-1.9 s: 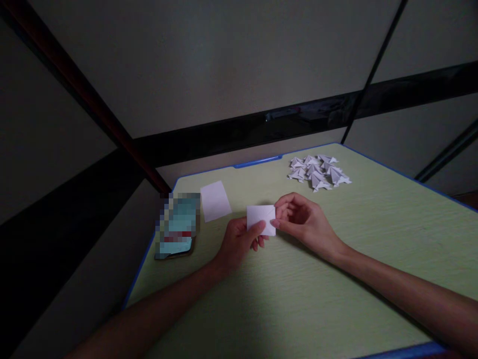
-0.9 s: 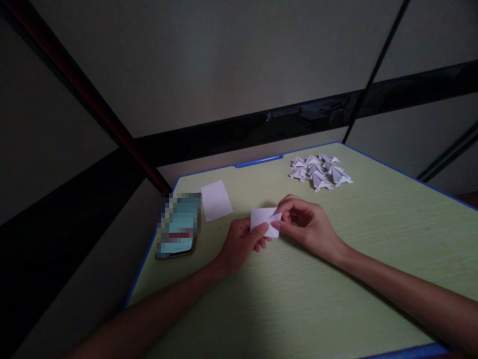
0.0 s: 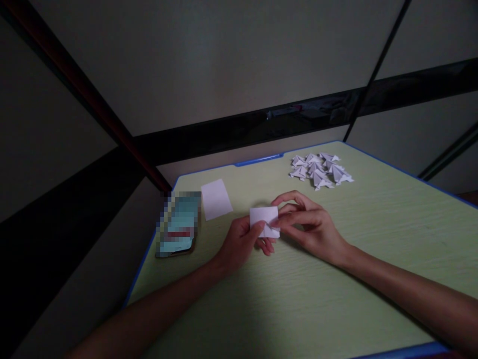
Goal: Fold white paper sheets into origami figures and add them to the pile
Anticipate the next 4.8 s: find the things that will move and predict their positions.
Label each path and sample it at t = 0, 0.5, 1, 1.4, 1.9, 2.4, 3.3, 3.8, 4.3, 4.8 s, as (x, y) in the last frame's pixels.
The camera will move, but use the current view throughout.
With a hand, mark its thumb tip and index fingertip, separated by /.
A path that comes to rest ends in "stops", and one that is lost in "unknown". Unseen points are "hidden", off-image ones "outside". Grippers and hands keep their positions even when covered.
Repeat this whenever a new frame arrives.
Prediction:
partly folded white origami paper: (264, 221) (265, 223) (257, 217) (259, 218) (259, 218) (258, 221) (262, 226) (269, 235) (266, 223) (263, 220)
left hand: (268, 221)/(272, 235) (267, 220)/(271, 233) (263, 216)/(265, 229) (265, 217)/(265, 230) (269, 221)/(268, 228) (270, 224)/(270, 234) (272, 226)/(272, 241) (277, 232)/(275, 247) (271, 222)/(270, 232) (265, 219)/(263, 227)
right hand: (278, 227)/(271, 232) (282, 230)/(270, 236) (277, 230)/(272, 229) (271, 222)/(278, 231) (274, 226)/(278, 231) (274, 228)/(274, 225) (271, 231)/(281, 237) (273, 239)/(274, 257) (272, 230)/(279, 225) (279, 225)/(276, 223)

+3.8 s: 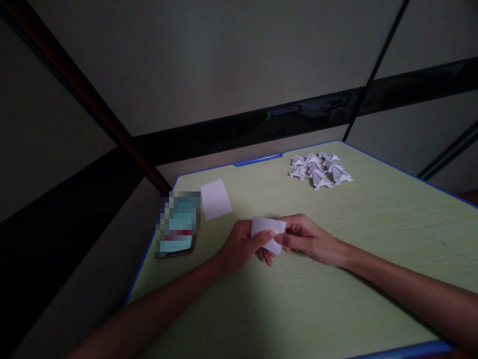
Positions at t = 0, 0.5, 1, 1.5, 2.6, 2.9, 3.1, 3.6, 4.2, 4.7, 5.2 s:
partly folded white origami paper: (268, 234) (265, 223) (262, 219) (267, 228) (271, 230) (268, 231) (268, 232) (266, 231) (267, 235) (271, 239) (260, 215)
left hand: (276, 231)/(274, 247) (270, 222)/(269, 231) (264, 218)/(262, 227) (269, 228)/(263, 239) (275, 232)/(269, 240) (274, 229)/(270, 240) (274, 230)/(270, 241) (273, 228)/(268, 239) (274, 233)/(269, 244) (277, 238)/(272, 246) (262, 215)/(262, 222)
right hand: (272, 239)/(273, 257) (271, 230)/(278, 225) (278, 225)/(275, 222) (279, 229)/(272, 231) (272, 223)/(275, 222) (271, 224)/(274, 223) (273, 223)/(276, 223) (268, 222)/(276, 223) (271, 229)/(285, 238) (272, 224)/(283, 227) (269, 231)/(279, 231)

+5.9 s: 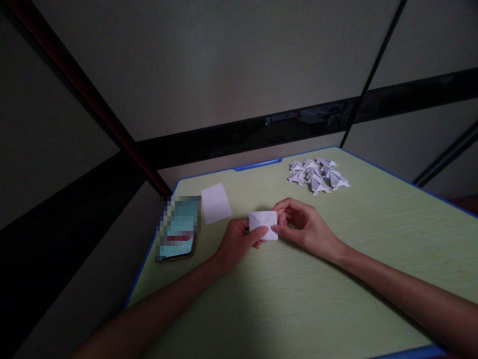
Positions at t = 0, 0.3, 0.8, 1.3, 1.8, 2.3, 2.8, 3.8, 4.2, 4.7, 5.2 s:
partly folded white origami paper: (264, 225) (264, 225) (265, 228) (272, 241) (266, 233) (265, 231) (265, 232) (264, 227) (264, 228) stops
left hand: (268, 228)/(266, 238) (269, 229)/(264, 240) (270, 232)/(267, 240) (276, 245)/(274, 248) (271, 236)/(269, 245) (270, 236)/(266, 243) (270, 235)/(266, 243) (270, 230)/(267, 239) (270, 231)/(267, 243) (266, 230)/(269, 241) (269, 226)/(268, 244)
right hand: (271, 230)/(273, 217) (274, 227)/(279, 212) (278, 214)/(279, 220) (285, 226)/(288, 232) (281, 226)/(280, 231) (279, 229)/(276, 229) (278, 227)/(277, 230) (272, 231)/(268, 227) (274, 230)/(272, 234) (278, 231)/(274, 238) (278, 230)/(276, 234)

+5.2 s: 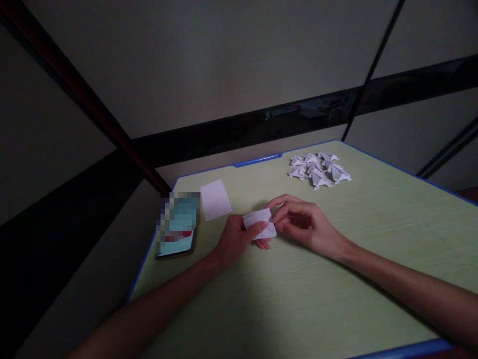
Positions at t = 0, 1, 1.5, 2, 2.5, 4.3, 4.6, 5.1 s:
left hand: (269, 222)/(268, 240) (270, 224)/(268, 234) (272, 228)/(270, 237) (271, 232)/(269, 245) (269, 233)/(268, 244) (269, 229)/(263, 235) (260, 214)/(258, 222) (269, 223)/(265, 232)
right hand: (278, 226)/(276, 230) (274, 230)/(278, 234) (269, 229)/(277, 232) (269, 232)/(280, 237) (272, 236)/(279, 240) (269, 238)/(274, 246) (270, 227)/(283, 237) (275, 214)/(282, 222)

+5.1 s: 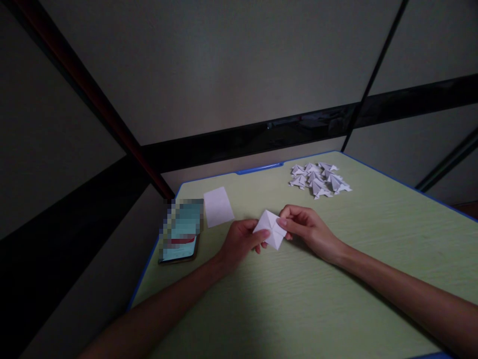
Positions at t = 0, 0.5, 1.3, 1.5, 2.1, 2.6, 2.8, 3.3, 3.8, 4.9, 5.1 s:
partly folded white origami paper: (270, 229) (265, 233) (265, 237) (266, 236) (266, 238) (268, 239) (268, 239) (267, 239) (266, 239) (262, 234) (265, 238)
right hand: (277, 222)/(284, 230) (277, 237)/(276, 225) (274, 236)/(273, 237) (274, 234)/(275, 232) (272, 234)/(275, 234) (274, 230)/(278, 232) (272, 230)/(278, 232) (274, 229)/(279, 231) (270, 231)/(279, 233) (268, 240)/(276, 236) (270, 236)/(277, 232)

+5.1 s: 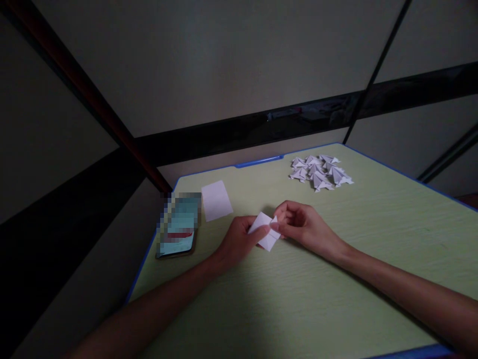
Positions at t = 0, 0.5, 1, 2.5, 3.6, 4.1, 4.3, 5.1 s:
left hand: (272, 227)/(269, 237) (269, 230)/(274, 239) (267, 224)/(267, 233) (271, 226)/(271, 237) (270, 223)/(274, 228) (270, 223)/(270, 235) stops
right hand: (270, 229)/(278, 225) (275, 222)/(282, 235) (273, 223)/(281, 219) (282, 231)/(273, 236) (272, 225)/(279, 229) (272, 228)/(280, 231) (270, 229)/(278, 231) (273, 231)/(282, 233)

